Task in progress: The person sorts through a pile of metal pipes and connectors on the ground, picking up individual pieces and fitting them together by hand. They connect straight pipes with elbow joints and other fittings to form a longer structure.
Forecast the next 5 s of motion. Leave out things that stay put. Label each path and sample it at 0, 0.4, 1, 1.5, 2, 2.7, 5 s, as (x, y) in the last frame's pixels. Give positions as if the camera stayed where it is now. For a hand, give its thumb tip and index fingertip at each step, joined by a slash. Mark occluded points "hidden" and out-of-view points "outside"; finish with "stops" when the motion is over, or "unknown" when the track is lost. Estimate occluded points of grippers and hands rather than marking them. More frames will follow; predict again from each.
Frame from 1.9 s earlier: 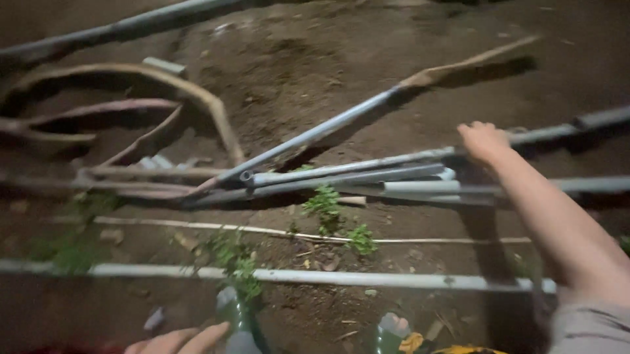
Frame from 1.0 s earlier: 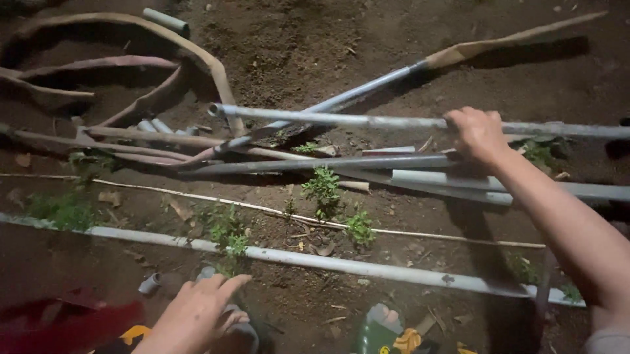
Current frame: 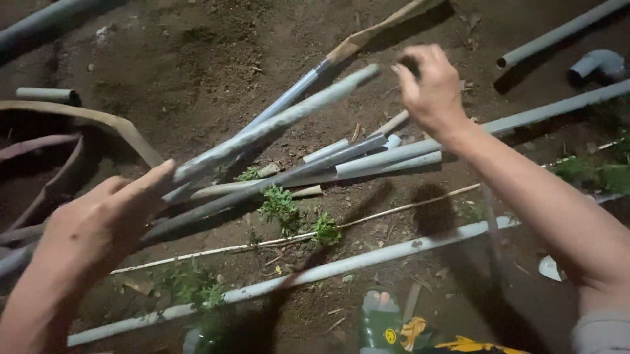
gray pipe with elbow fitting: (177, 177) (177, 191) (151, 213) (117, 232) (96, 243) (79, 249) (2, 92)
short brown hose piece: (293, 194) (293, 194) (293, 194) hidden hidden (272, 269) (458, 109)
dark gray pipe: (266, 185) (263, 182) (254, 188) (221, 211) stops
left hand: (152, 221)/(170, 169) (141, 236)/(180, 186) (139, 237)/(173, 197) (148, 234)/(173, 199) (123, 240)/(173, 198) (154, 233)/(164, 202) (140, 147)/(132, 126)
right hand: (397, 66)/(402, 61) (369, 155)/(364, 147) (342, 148)/(345, 148) (329, 149)/(336, 147) (321, 196)/(300, 187) (335, 269)/(325, 249) (337, 172)/(340, 174)

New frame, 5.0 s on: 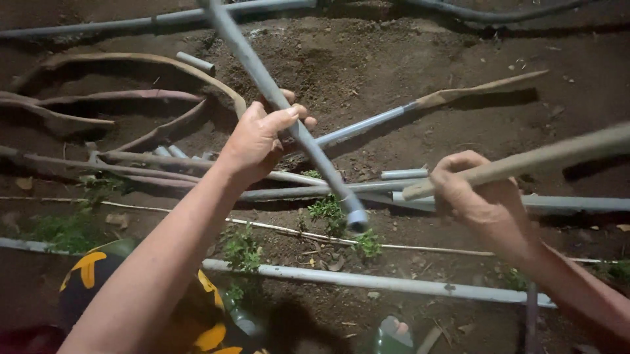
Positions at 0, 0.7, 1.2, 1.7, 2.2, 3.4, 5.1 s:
gray pipe with elbow fitting: (241, 51) (210, 81) (216, 84) (211, 81) (185, 102) (218, 107) (232, 117)
short brown hose piece: (556, 154) (557, 190) (549, 183) (552, 186) (537, 173) (564, 149) (345, 216)
long light gray pipe with socket end: (581, 204) (581, 204) (581, 204) (581, 204) (581, 204) hidden (609, 206)
left hand: (296, 113)/(291, 99) (292, 113)/(295, 118) (297, 121)/(288, 118) (297, 123)/(297, 129) (284, 121)/(288, 126) (273, 116)/(267, 124) (227, 108)/(230, 104)
right hand: (437, 176)/(435, 181) (438, 188)/(443, 175) (412, 207)/(413, 201) (408, 216)/(404, 199) (420, 183)/(431, 170) (451, 174)/(454, 153) (511, 212)/(514, 202)

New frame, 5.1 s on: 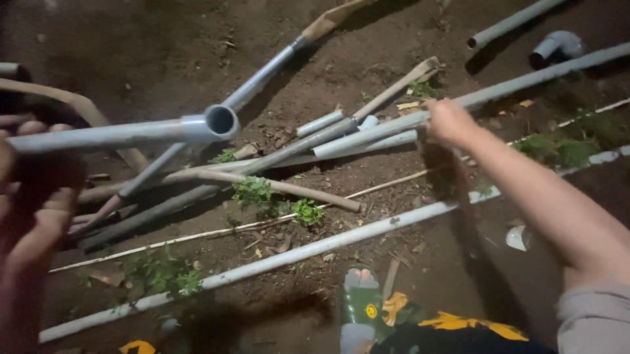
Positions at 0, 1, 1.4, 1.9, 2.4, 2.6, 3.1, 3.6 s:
gray pipe with elbow fitting: (30, 144) outside outside outside outside outside outside outside
long light gray pipe with socket end: (502, 89) (450, 128) stops
bent gray pipe with brownish end: (231, 168) (231, 168) (217, 172) (223, 171) (210, 172) (211, 177) (226, 185) (207, 173)
left hand: (5, 136)/(17, 125) (49, 124)/(76, 128) (37, 126)/(70, 131) (2, 119)/(29, 138) outside outside/(19, 136) (91, 113)/(101, 119) (26, 105)/(49, 107)
right hand: (425, 124)/(425, 113) (355, 171)/(342, 162) (362, 143)/(364, 142) (366, 145)/(362, 139) (371, 144)/(369, 137) (367, 167)/(370, 145) (377, 180)/(381, 164) (342, 154)/(347, 139)

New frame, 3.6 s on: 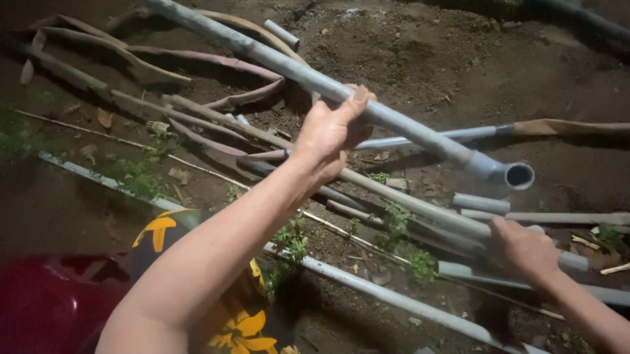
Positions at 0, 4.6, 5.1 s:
gray pipe with elbow fitting: (310, 79) hidden (240, 149)
long light gray pipe with socket end: (608, 295) outside outside
bent gray pipe with brownish end: (364, 182) (348, 175) (348, 175)
right hand: (489, 243)/(504, 234) outside (582, 280)/(582, 268)

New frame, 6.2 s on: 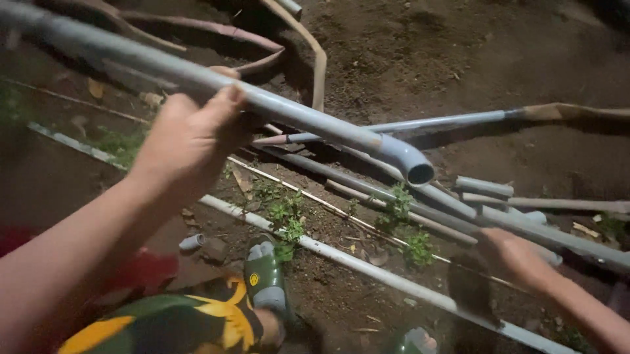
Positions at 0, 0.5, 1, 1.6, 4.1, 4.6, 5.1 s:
gray pipe with elbow fitting: (162, 64) (250, 118) (264, 99) (235, 88) (243, 90) stops
long thin brown hose: (179, 89) (179, 89) (179, 89) (179, 89) (134, 92) (134, 92) (118, 95)
left hand: (240, 88)/(246, 124) (313, 141)/(312, 142) (314, 146)/(311, 149) (251, 110)/(244, 112) (207, 133)/(219, 136) (208, 134)/(218, 138) (213, 136)/(219, 143)
right hand: (477, 249)/(486, 251) (488, 246)/(480, 228) (386, 183)/(389, 174) (324, 174)/(330, 166) unknown

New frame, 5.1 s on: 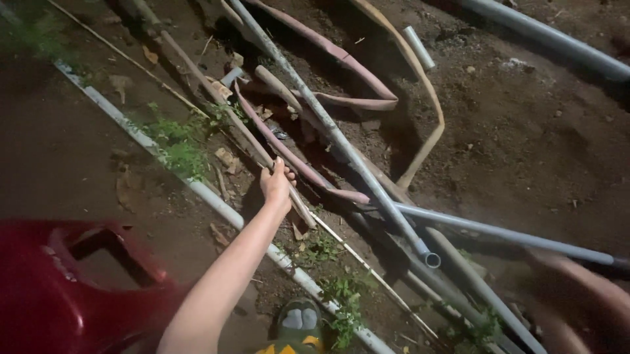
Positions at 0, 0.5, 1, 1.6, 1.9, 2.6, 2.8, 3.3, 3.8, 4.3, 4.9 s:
gray pipe with elbow fitting: (327, 122) (326, 120) (325, 121) (317, 120) (310, 128) (279, 144) (275, 142) (279, 133) (272, 134) (268, 133) (314, 126)
left hand: (280, 160)/(280, 167) (283, 162)/(277, 163) (286, 162)/(275, 165) (287, 162)/(270, 165) (289, 155)/(274, 151) (289, 137)/(296, 154) (283, 133)/(291, 154) (292, 131)/(280, 152) (286, 129)/(291, 156) (286, 129)/(294, 144) (324, 158)/(324, 152)
right hand: (496, 310)/(504, 275) (414, 253)/(414, 239) (416, 255)/(421, 249) (410, 261)/(412, 256) (405, 265)/(410, 254) (387, 280)/(391, 262) (372, 285)/(373, 281) (367, 284)/(381, 282) (385, 302)/(384, 288) (386, 296)/(385, 271) (409, 264)/(404, 246)

